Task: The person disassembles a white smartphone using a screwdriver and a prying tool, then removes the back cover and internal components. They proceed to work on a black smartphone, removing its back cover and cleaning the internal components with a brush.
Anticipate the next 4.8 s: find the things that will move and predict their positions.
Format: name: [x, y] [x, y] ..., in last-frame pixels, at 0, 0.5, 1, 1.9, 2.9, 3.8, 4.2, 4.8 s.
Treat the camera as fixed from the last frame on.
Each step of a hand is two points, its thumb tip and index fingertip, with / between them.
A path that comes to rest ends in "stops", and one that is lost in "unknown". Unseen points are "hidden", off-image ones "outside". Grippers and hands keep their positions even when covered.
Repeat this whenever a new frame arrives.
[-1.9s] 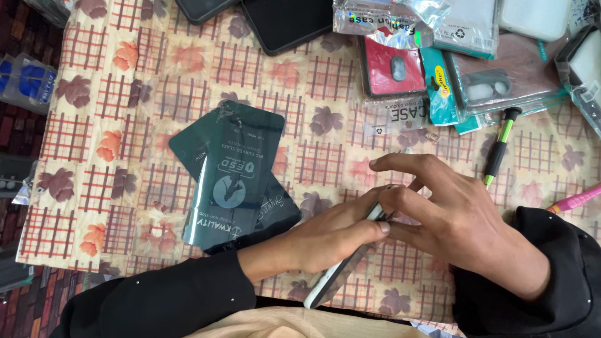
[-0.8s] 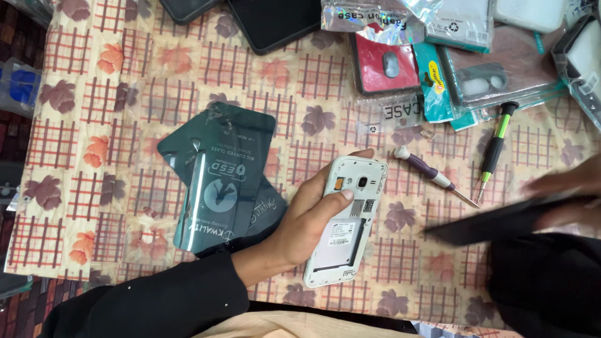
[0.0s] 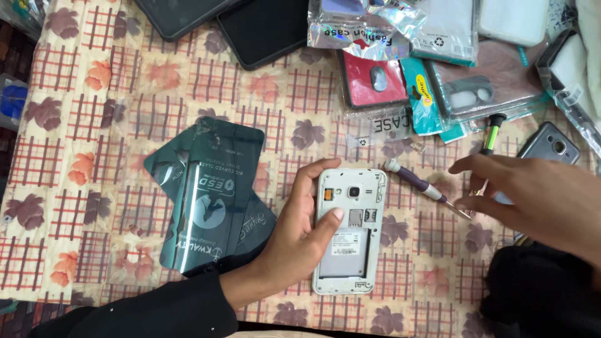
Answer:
white smartphone: [349, 231] [360, 245] stops
purple and white screwdriver: [423, 186] [429, 172] [459, 180] [437, 188] [431, 199] [416, 168] stops
green and black screwdriver: [488, 146] [488, 146] [488, 146] [488, 146] [488, 146] [501, 161] [429, 208] [398, 218]
left hand: [342, 212]/[340, 162] [353, 232]/[339, 184] [362, 231]/[359, 195] [365, 232]/[360, 196] [359, 237]/[365, 190] stops
right hand: [465, 199]/[464, 173] [436, 186]/[435, 138] [440, 183]/[497, 144] [429, 191]/[463, 161] [424, 203]/[462, 188] [492, 155]/[522, 108] [442, 220]/[486, 183] [403, 235]/[437, 216]

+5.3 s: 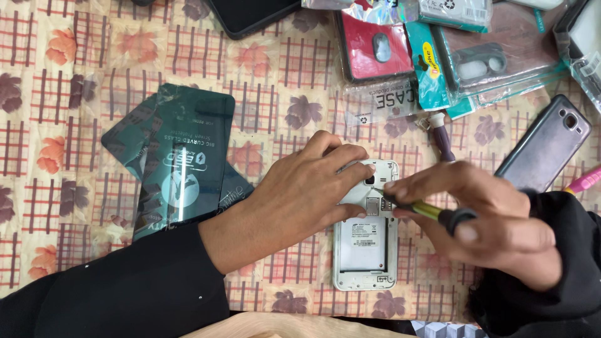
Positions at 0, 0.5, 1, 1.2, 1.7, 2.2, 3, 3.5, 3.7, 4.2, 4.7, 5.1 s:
green and black screwdriver: [420, 207] [419, 193] [424, 192] [426, 193] [456, 199] [429, 201] [426, 205] [462, 168] [456, 167] [456, 169] [449, 171] [449, 161]
right hand: [402, 218]/[452, 206] [414, 206]/[464, 186] [398, 206]/[405, 162] [407, 206]/[452, 176] [440, 211]/[422, 192] [427, 225]/[414, 197] [415, 212]/[411, 200] [430, 173]/[498, 156] [427, 173]/[489, 157] [425, 173]/[486, 157] [430, 178]/[483, 161] [427, 177]/[493, 150]

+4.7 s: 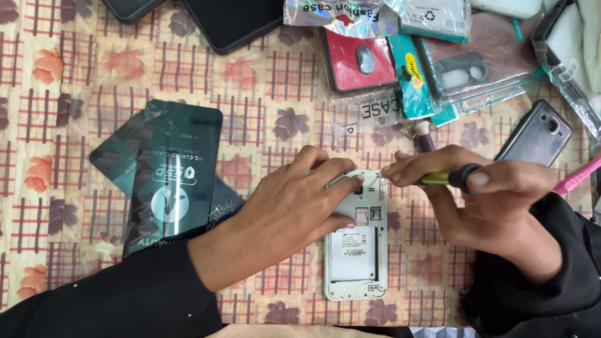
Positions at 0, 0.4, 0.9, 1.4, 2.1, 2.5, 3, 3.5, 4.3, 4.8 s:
green and black screwdriver: [432, 178] [431, 169] [433, 166] [437, 167] [441, 178] [440, 183] [431, 184] [387, 167] [376, 182] [374, 192]
left hand: [348, 229]/[352, 183] [349, 229]/[354, 184] [352, 247]/[351, 180] [350, 231]/[352, 178] [353, 235]/[348, 176] [354, 234]/[349, 179] [352, 236]/[349, 174] [343, 218]/[340, 141] [340, 220]/[338, 148] [340, 220]/[340, 147]
right hand: [415, 186]/[462, 170] [411, 185]/[471, 159] [398, 179]/[476, 145] [412, 181]/[478, 152] [416, 197]/[468, 163] [429, 202]/[451, 173] [429, 195]/[413, 173] [361, 182]/[417, 147] [360, 197]/[392, 169] [369, 206]/[395, 204]

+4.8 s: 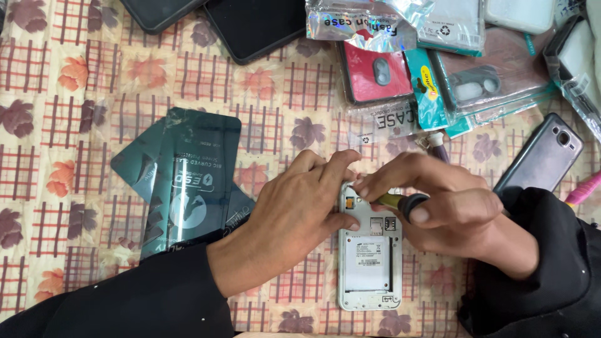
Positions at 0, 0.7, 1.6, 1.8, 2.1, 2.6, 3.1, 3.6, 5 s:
purple and white screwdriver: [439, 151] [439, 151] [439, 151] [439, 151] [439, 151] [439, 151] [439, 151] [439, 151] [452, 185]
green and black screwdriver: [392, 200] [402, 188] [395, 201] [393, 191] [392, 192] [390, 199] [430, 166] [463, 155] [461, 185]
left hand: [354, 228]/[355, 155] [355, 229]/[351, 163] [351, 211]/[355, 169] [351, 210]/[352, 169] [349, 210]/[350, 166] [353, 212]/[354, 170] [353, 213]/[357, 181] [350, 212]/[354, 187] [357, 244]/[355, 178]
right hand: [385, 214]/[417, 211] [374, 199]/[424, 188] [359, 204]/[419, 188] [369, 201]/[417, 188] [373, 198]/[420, 185] [369, 203]/[423, 179] [408, 167]/[456, 119] [461, 161]/[463, 118] [445, 193]/[501, 179]

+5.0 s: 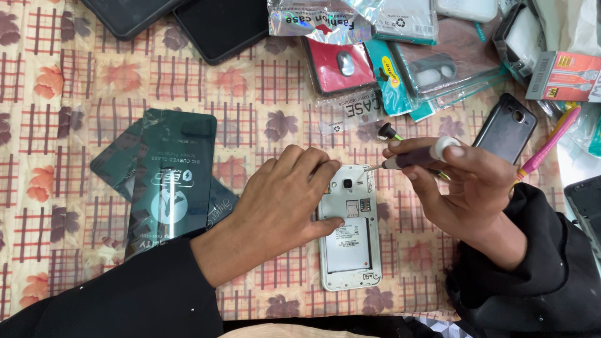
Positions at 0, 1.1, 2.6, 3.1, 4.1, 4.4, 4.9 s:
purple and white screwdriver: [413, 159] [407, 161] [416, 198] [413, 170] [439, 176] [441, 184] [401, 192]
left hand: [337, 229]/[330, 166] [337, 222]/[336, 168] [340, 220]/[337, 169] [340, 219]/[337, 170] [344, 205]/[342, 166] [358, 203]/[359, 183] [289, 157]/[289, 153]
right hand: [411, 170]/[452, 146] [383, 180]/[425, 149] [409, 210]/[397, 184] [408, 182]/[398, 170] [415, 195]/[411, 175] [461, 190]/[403, 185] [423, 201]/[378, 190]

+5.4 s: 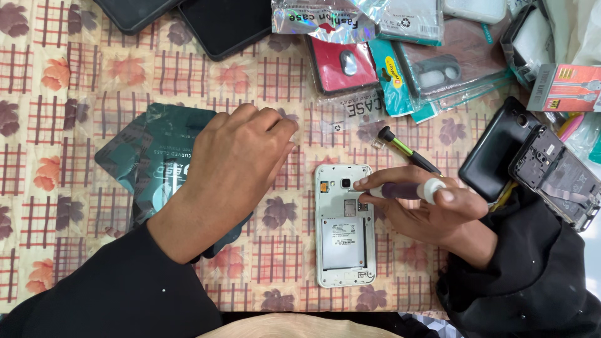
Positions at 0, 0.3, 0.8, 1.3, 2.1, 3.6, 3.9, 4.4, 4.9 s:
purple and white screwdriver: [395, 192] [398, 191] [397, 192] [411, 197] [425, 177] [395, 198] [398, 199] [392, 193] [394, 185]
left hand: [287, 149]/[289, 126] [287, 150]/[289, 127] [299, 152]/[298, 135] [316, 170]/[313, 158] [279, 150]/[283, 143] [303, 158]/[296, 138] [320, 168]/[305, 164] [324, 180]/[323, 165] [323, 198]/[334, 185]
right hand: [439, 194]/[375, 190] [439, 196]/[375, 190] [396, 209]/[377, 195] [426, 206]/[381, 196] [398, 182]/[464, 171] [372, 206]/[413, 191] [372, 211]/[391, 184] [370, 206]/[425, 190] [372, 203]/[425, 178]

